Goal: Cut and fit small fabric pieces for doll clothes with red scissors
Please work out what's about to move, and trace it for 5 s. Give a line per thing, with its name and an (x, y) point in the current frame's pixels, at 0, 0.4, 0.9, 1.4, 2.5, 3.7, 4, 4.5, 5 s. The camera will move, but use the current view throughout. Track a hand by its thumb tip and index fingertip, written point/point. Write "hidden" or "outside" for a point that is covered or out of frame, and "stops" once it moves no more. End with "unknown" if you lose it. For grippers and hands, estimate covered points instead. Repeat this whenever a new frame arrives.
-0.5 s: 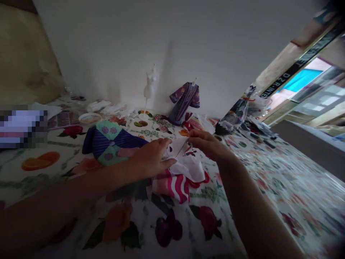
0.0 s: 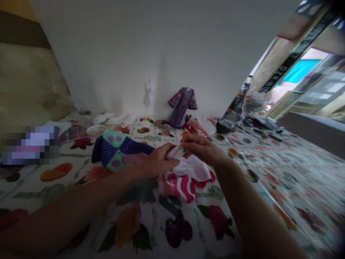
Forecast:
white fabric offcut with printed labels: (184, 161) (186, 155) (185, 160) (177, 161) (169, 164) (182, 157) (176, 149) (178, 153) (178, 149)
left hand: (182, 162)/(180, 152) (175, 152)/(173, 142) (165, 140)/(162, 138) (164, 131)/(166, 138) (156, 119)/(163, 132) (180, 150)/(179, 154) (177, 141)/(173, 150) (181, 150)/(180, 140) (171, 148)/(170, 146)
right hand: (182, 144)/(183, 147) (194, 131)/(195, 135) unknown

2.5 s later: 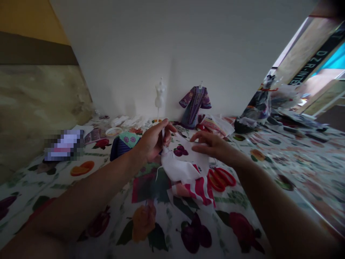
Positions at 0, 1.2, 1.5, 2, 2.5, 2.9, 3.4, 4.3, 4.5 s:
white fabric offcut with printed labels: (182, 164) (196, 158) (190, 149) (192, 153) (192, 149) (189, 145) (188, 164) (183, 163) (183, 164)
left hand: (168, 119)/(175, 132) (194, 149)/(192, 154) (190, 140)/(187, 149) (195, 149)/(193, 139) (184, 147)/(184, 146) (187, 149)/(186, 148) (189, 140)/(199, 158) (192, 158)/(192, 148) (190, 161)/(191, 152)
right hand: (191, 148)/(192, 145) (201, 131)/(186, 136) (213, 121)/(205, 133) (203, 127)/(213, 148) (214, 120)/(221, 139) (214, 120)/(221, 136) (203, 137)/(199, 137) (205, 136)/(203, 137) (204, 129)/(199, 137)

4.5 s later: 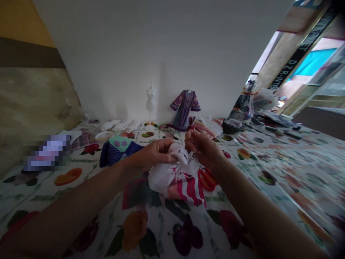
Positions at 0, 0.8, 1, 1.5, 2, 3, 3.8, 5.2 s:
white fabric offcut with printed labels: (174, 165) (171, 160) (171, 158) (167, 142) (148, 132) (123, 126) (141, 140) (149, 149)
left hand: (178, 162)/(180, 154) (175, 156)/(174, 148) (175, 155)/(174, 148) (163, 127)/(159, 129) (136, 104)/(134, 107) (110, 92)/(109, 100) (152, 119)/(150, 118) (154, 127)/(153, 128)
right hand: (192, 130)/(188, 138) (188, 151)/(187, 153) (191, 149)/(190, 150) (203, 133)/(209, 135) (187, 141)/(193, 145) (182, 152)/(183, 150) (189, 147)/(189, 153) (168, 156)/(167, 153)

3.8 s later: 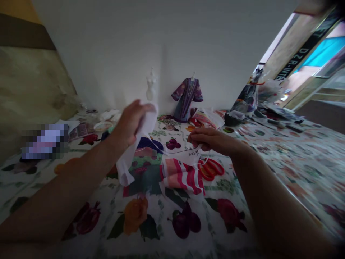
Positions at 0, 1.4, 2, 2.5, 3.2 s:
white fabric offcut with printed labels: (141, 129) (149, 139) (155, 144) (157, 143) (139, 126)
left hand: (152, 107)/(150, 106) (154, 116)/(153, 118) (155, 117)/(157, 119) (157, 117)/(159, 122) (140, 89)/(136, 102)
right hand: (191, 138)/(190, 143) (169, 146)/(167, 143) (168, 150)/(165, 147) (171, 145)/(171, 145) (176, 140)/(176, 138)

